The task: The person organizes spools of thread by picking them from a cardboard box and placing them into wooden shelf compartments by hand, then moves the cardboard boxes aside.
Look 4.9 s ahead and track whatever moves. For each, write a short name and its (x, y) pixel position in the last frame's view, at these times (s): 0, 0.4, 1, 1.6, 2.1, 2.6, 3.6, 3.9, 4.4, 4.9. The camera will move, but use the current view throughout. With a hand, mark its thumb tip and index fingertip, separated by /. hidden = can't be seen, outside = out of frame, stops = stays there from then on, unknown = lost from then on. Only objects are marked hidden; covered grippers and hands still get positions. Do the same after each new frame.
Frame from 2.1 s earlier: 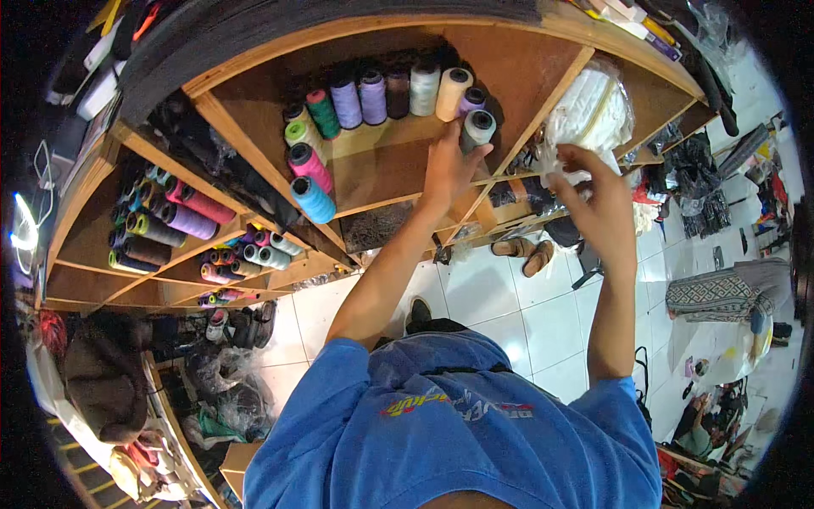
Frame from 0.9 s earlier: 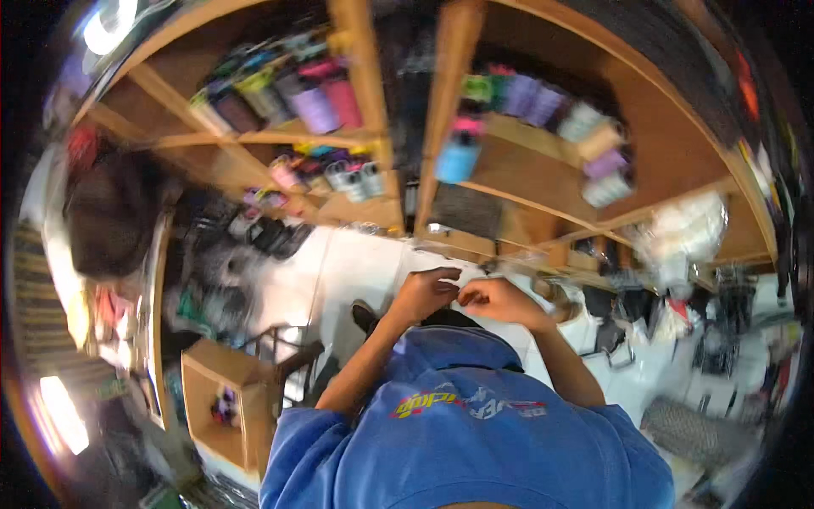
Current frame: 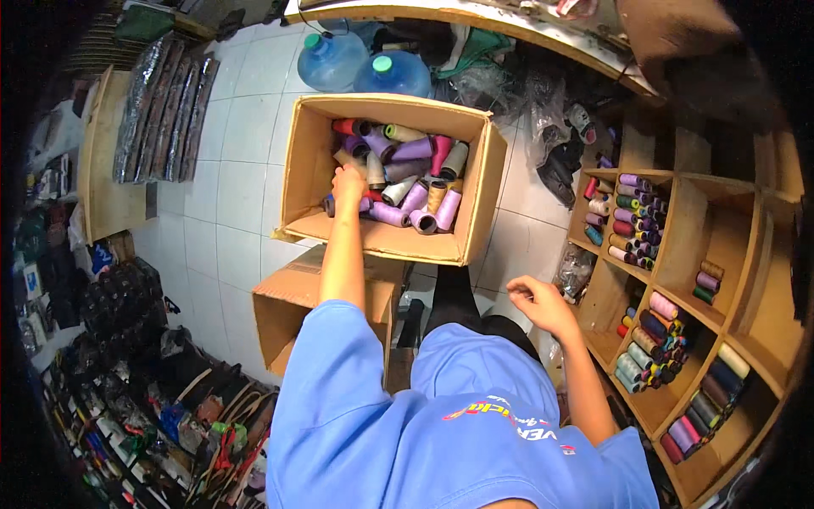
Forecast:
neon green thread spool: hidden (339, 180) (339, 175) (288, 198) (655, 309) (611, 481) (609, 474) (608, 480) (603, 494) (609, 491)
slim lavender thread spool: (362, 204) (362, 204) (355, 200) (289, 256) (603, 346) (592, 463) (585, 460) (586, 463) (583, 472) (589, 464)
lavender thread spool: (422, 220) (422, 220) (417, 214) (412, 206) (619, 416) (613, 480) (637, 466) (637, 465) (637, 465) (610, 486)
left hand: (362, 175)/(347, 164) (353, 191)/(347, 169) (350, 206)/(343, 179) (278, 264)/(269, 206) (597, 361)/(650, 263) (619, 454)/(616, 456) (588, 467)/(618, 435) (588, 470)/(618, 439) (583, 476)/(610, 453) (591, 470)/(616, 443)
right hand: (513, 293)/(511, 283) (527, 280)/(527, 270) (422, 215)/(424, 208) (427, 205)/(429, 199) (588, 437)/(610, 404) (607, 473)/(608, 474) (627, 460)/(633, 463) (614, 471)/(615, 466) (634, 478)/(638, 479) (616, 491)/(619, 494)

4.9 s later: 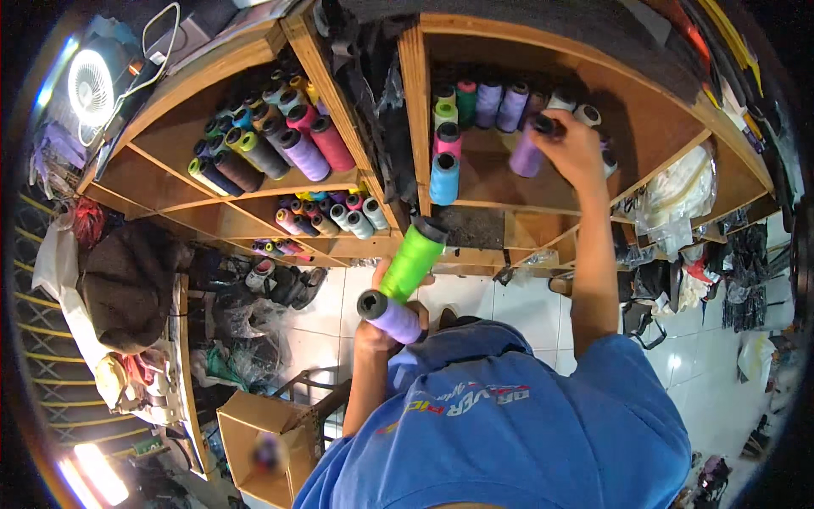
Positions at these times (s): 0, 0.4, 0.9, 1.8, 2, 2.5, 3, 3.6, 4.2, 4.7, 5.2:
neon green thread spool: (412, 260) (430, 251) (476, 218) (471, 114) (469, 108) stops
slim lavender thread spool: (390, 317) (403, 307) (405, 303) (378, 307) (386, 293) (469, 241) (470, 138) stops
lavender thread spool: (530, 146) (546, 160) (546, 160) (546, 160) (546, 160) (546, 160) (546, 160) (547, 159) (434, 181) (306, 198) (286, 206)
left hand: (379, 326)/(387, 250) (393, 315)/(408, 240) (391, 315)/(399, 240) (361, 319)/(377, 275) (374, 299)/(389, 267) (448, 264)/(436, 222) (427, 279)/(405, 238) (433, 285)/(429, 253) (451, 235)/(426, 179) (332, 233)/(314, 202) (307, 236)/(296, 212)
right hand: (532, 129)/(543, 113) (533, 172)/(543, 131) (489, 223)/(483, 185) (463, 131)/(477, 106) (480, 137)/(496, 116) (466, 266)/(473, 237) (471, 157)/(483, 136) (558, 141)/(579, 125) (469, 213)/(472, 134) (377, 226)/(374, 215) (368, 240)/(361, 239)

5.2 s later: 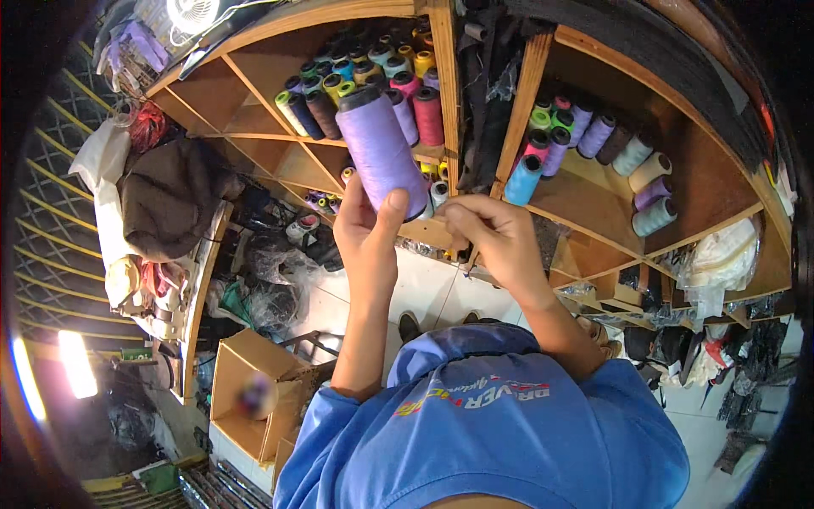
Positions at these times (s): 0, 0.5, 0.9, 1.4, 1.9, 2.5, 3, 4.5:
lavender thread spool: (382, 153) (353, 153) (350, 160) (436, 232) (464, 250) (491, 247) (566, 199) (558, 179)
left hand: (397, 184)/(387, 162) (366, 174)/(362, 162) (348, 183)/(358, 173) (426, 256)/(411, 238) (419, 247)/(466, 250) (449, 233)/(506, 275) (478, 236)/(526, 264) (412, 281)/(420, 275)
right hand: (448, 210)/(439, 207) (486, 284)/(476, 273) (528, 301)/(516, 293) (470, 173)/(467, 189) (497, 250)/(487, 235) (513, 255)/(495, 218) (561, 212)/(568, 192) (566, 207)/(580, 191)

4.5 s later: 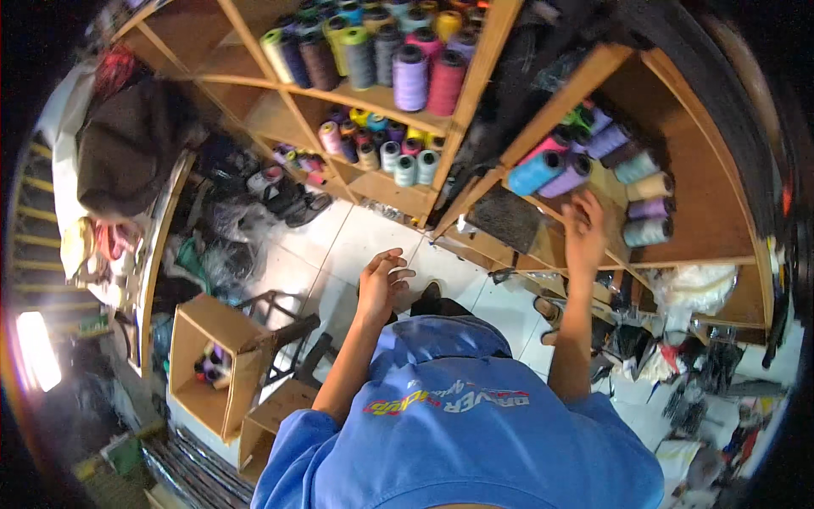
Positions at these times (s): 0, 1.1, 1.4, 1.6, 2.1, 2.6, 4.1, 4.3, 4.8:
lavender thread spool: hidden (250, 372) (250, 372) (250, 372) (250, 372) (264, 373) (620, 270) (630, 195) (605, 152)
tan thread spool: hidden (261, 319) (261, 318) (257, 323) (212, 441) (232, 456) (424, 289) (440, 290) (425, 294)
lavender thread spool: hidden (277, 334) (276, 336) (276, 338) (231, 453) (257, 468) (396, 307) (418, 311) (408, 319)
left hand: (392, 254)/(400, 247) (262, 320)/(257, 329) (264, 318)/(253, 326) (259, 323)/(248, 332) (206, 454)/(210, 453) (227, 474)/(234, 469) (378, 265)/(408, 231) (404, 269)/(425, 235) (390, 276)/(405, 243)
right hand: (567, 205)/(584, 192) (303, 294)/(305, 287) (328, 285)/(331, 278) (313, 286)/(316, 278) (248, 364)/(248, 357) (266, 362)/(271, 350) (620, 256)/(632, 224) (624, 182)/(633, 162) (594, 134)/(603, 116)

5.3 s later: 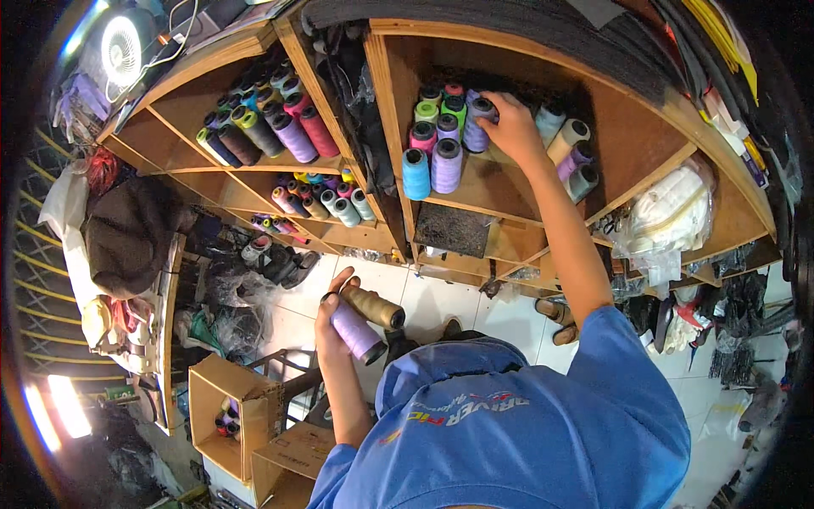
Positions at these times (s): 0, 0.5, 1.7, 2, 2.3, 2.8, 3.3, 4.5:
tan thread spool: (374, 307) (422, 269) (515, 132) (477, 142) stops
lavender thread spool: (355, 330) (398, 306) (407, 307) (407, 308) (405, 310) (435, 271) (486, 223) (476, 166)
left hand: (331, 296)/(349, 267) (380, 272)/(394, 246) (393, 268)/(396, 251) (395, 271)/(397, 255) (393, 272)/(394, 258) (407, 234)/(415, 235) (490, 254)/(458, 206) (406, 288)/(383, 262)
right hand: (480, 113)/(486, 89) (459, 285)/(456, 246) (526, 131)/(535, 111) (479, 136)/(483, 110) (477, 138)/(479, 110) (463, 295)/(461, 258) (479, 238)/(490, 215) (477, 217)/(485, 206)

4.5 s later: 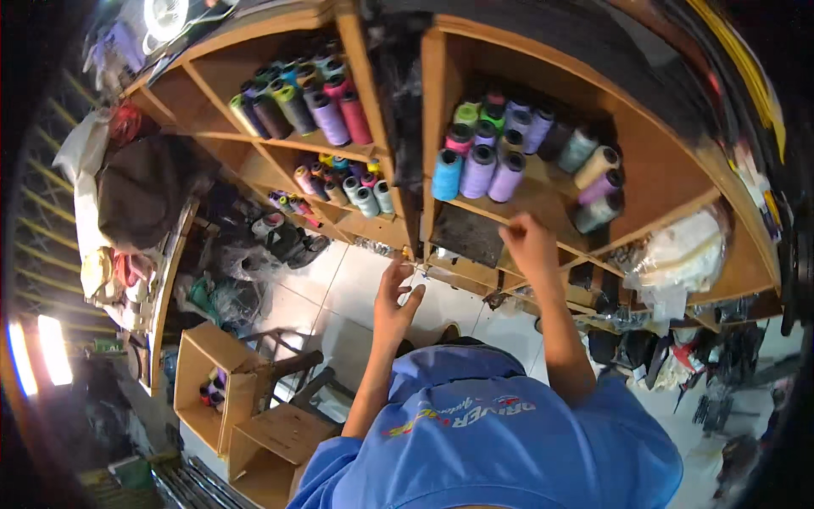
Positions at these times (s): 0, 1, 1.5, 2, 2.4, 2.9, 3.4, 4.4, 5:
off-white thread spool: hidden (196, 358) (220, 350) (193, 365) (216, 339) (219, 350) (221, 340) (401, 276) (545, 154)
red thread spool: hidden (207, 397) (207, 397) (207, 397) (207, 397) (222, 415) (215, 406) (277, 264) (367, 252)
dark purple thread spool: hidden (214, 397) (214, 397) (214, 397) (225, 403) (238, 409) (227, 398) (308, 267) (388, 260)
left hand: (418, 285)/(399, 255) (229, 384)/(227, 386) (247, 345)/(253, 355) (213, 379)/(217, 375) (214, 387)/(226, 391) (234, 404)/(239, 408) (225, 397)/(233, 404) (304, 291)/(303, 255) (382, 290)/(379, 257)
right hand: (499, 227)/(509, 218) (215, 367)/(218, 362) (234, 343)/(238, 339) (205, 342)/(212, 345) (215, 314)/(225, 320) (225, 321)/(235, 327) (226, 316)/(236, 322) (436, 266)/(453, 227) (548, 143)/(558, 130)

